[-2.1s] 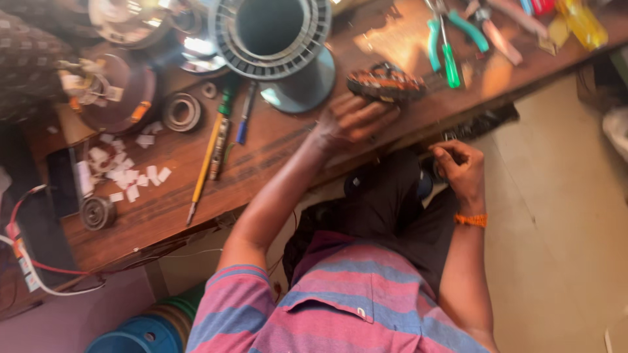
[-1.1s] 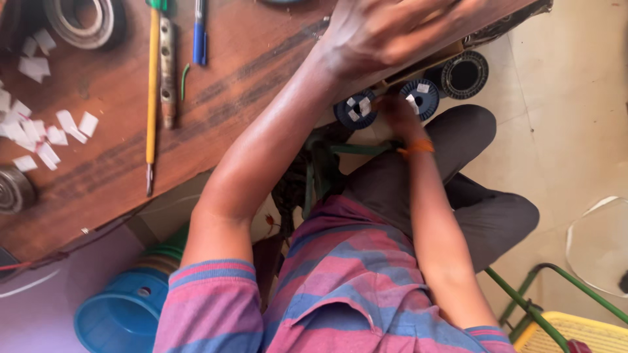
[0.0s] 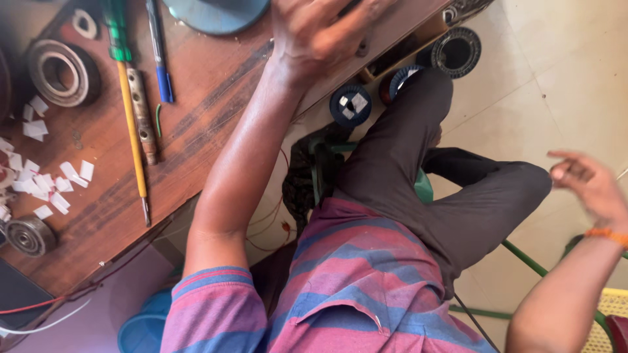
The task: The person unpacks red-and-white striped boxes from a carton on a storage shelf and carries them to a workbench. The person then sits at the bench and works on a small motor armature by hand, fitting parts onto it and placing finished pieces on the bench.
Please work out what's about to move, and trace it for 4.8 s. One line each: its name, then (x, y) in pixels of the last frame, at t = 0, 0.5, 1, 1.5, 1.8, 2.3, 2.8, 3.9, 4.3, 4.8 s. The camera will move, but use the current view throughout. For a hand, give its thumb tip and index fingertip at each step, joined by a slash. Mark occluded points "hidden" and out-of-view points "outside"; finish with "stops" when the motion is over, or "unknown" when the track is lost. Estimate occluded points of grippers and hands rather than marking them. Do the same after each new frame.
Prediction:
left hand: (348, 9)/outside outside (358, 2)/outside outside outside outside outside outside outside outside
right hand: (555, 173)/(552, 156) (534, 184)/(540, 172) (470, 112)/(476, 96) (385, 12)/outside outside outside outside outside outside outside

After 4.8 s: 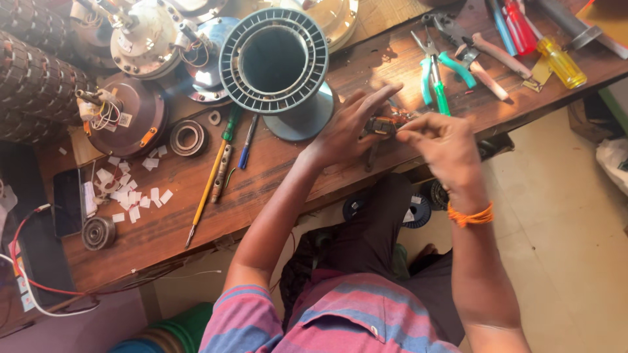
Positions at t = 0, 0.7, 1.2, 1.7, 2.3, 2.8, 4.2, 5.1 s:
copper-wound motor armature: (389, 123) (395, 118) (383, 113) (377, 111) (393, 119) (392, 117) (396, 117) (382, 111)
left hand: (383, 138)/(397, 88) (377, 139)/(403, 126) (373, 143)/(384, 135) (382, 128)/(378, 129) (391, 133)/(405, 84) (387, 136)/(404, 122) (389, 130)/(400, 84) (377, 136)/(374, 134)
right hand: (403, 135)/(406, 130) (383, 147)/(383, 141) (405, 157)/(407, 156) (394, 99)/(395, 94) (415, 121)/(418, 117) (386, 148)/(393, 149) (418, 110)/(419, 107) (402, 151)/(404, 146)

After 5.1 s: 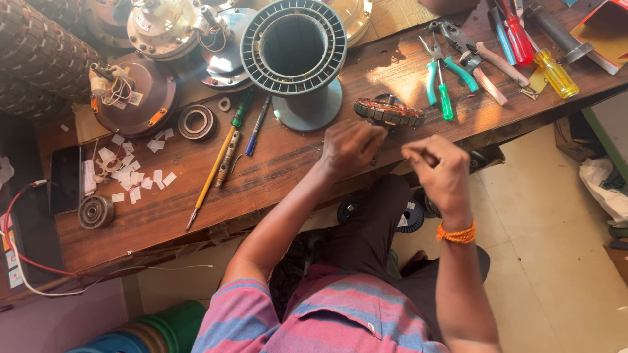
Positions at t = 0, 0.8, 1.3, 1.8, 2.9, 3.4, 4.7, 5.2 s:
copper-wound motor armature: (389, 111) (406, 113) (391, 120) (390, 109) (405, 114) (400, 117) (390, 109) (402, 114)
left hand: (382, 135)/(379, 132) (393, 134)/(401, 102) (386, 133)/(397, 95) (379, 139)/(395, 130) (393, 132)/(406, 90) (395, 128)/(420, 100) (392, 124)/(387, 121) (399, 129)/(418, 73)
right hand: (407, 150)/(408, 145) (417, 104)/(419, 102) (400, 139)/(403, 135) (386, 151)/(388, 150) (421, 102)/(423, 100) (403, 129)/(407, 126) (406, 90)/(409, 88) (424, 116)/(428, 114)

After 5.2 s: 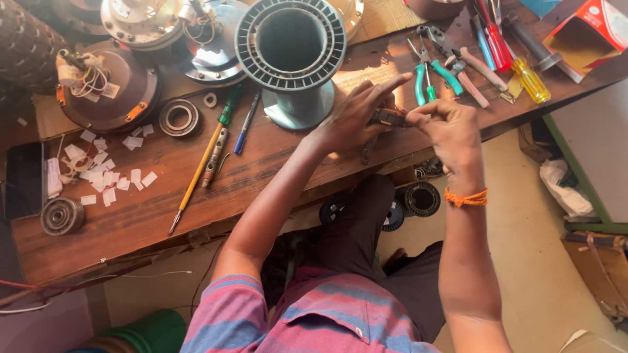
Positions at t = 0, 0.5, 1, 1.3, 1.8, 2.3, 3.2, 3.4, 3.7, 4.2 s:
copper-wound motor armature: (391, 116) (392, 116) (379, 112) (370, 110) (393, 117) (391, 116) (368, 111) (371, 110) (398, 113) (387, 114)
left hand: (386, 131)/(407, 76) (383, 129)/(407, 104) (372, 137)/(370, 132) (374, 124)/(371, 124) (385, 129)/(405, 80) (378, 131)/(400, 104) (372, 127)/(369, 129) (376, 126)/(373, 126) (385, 133)/(390, 103) (383, 127)/(400, 83)
right hand: (410, 118)/(414, 116) (385, 135)/(387, 136) (398, 145)/(400, 141) (387, 100)/(389, 96) (414, 111)/(416, 109) (381, 141)/(384, 140) (387, 106)/(391, 105) (387, 95)/(388, 92) (408, 102)/(409, 100) (390, 132)/(393, 130)

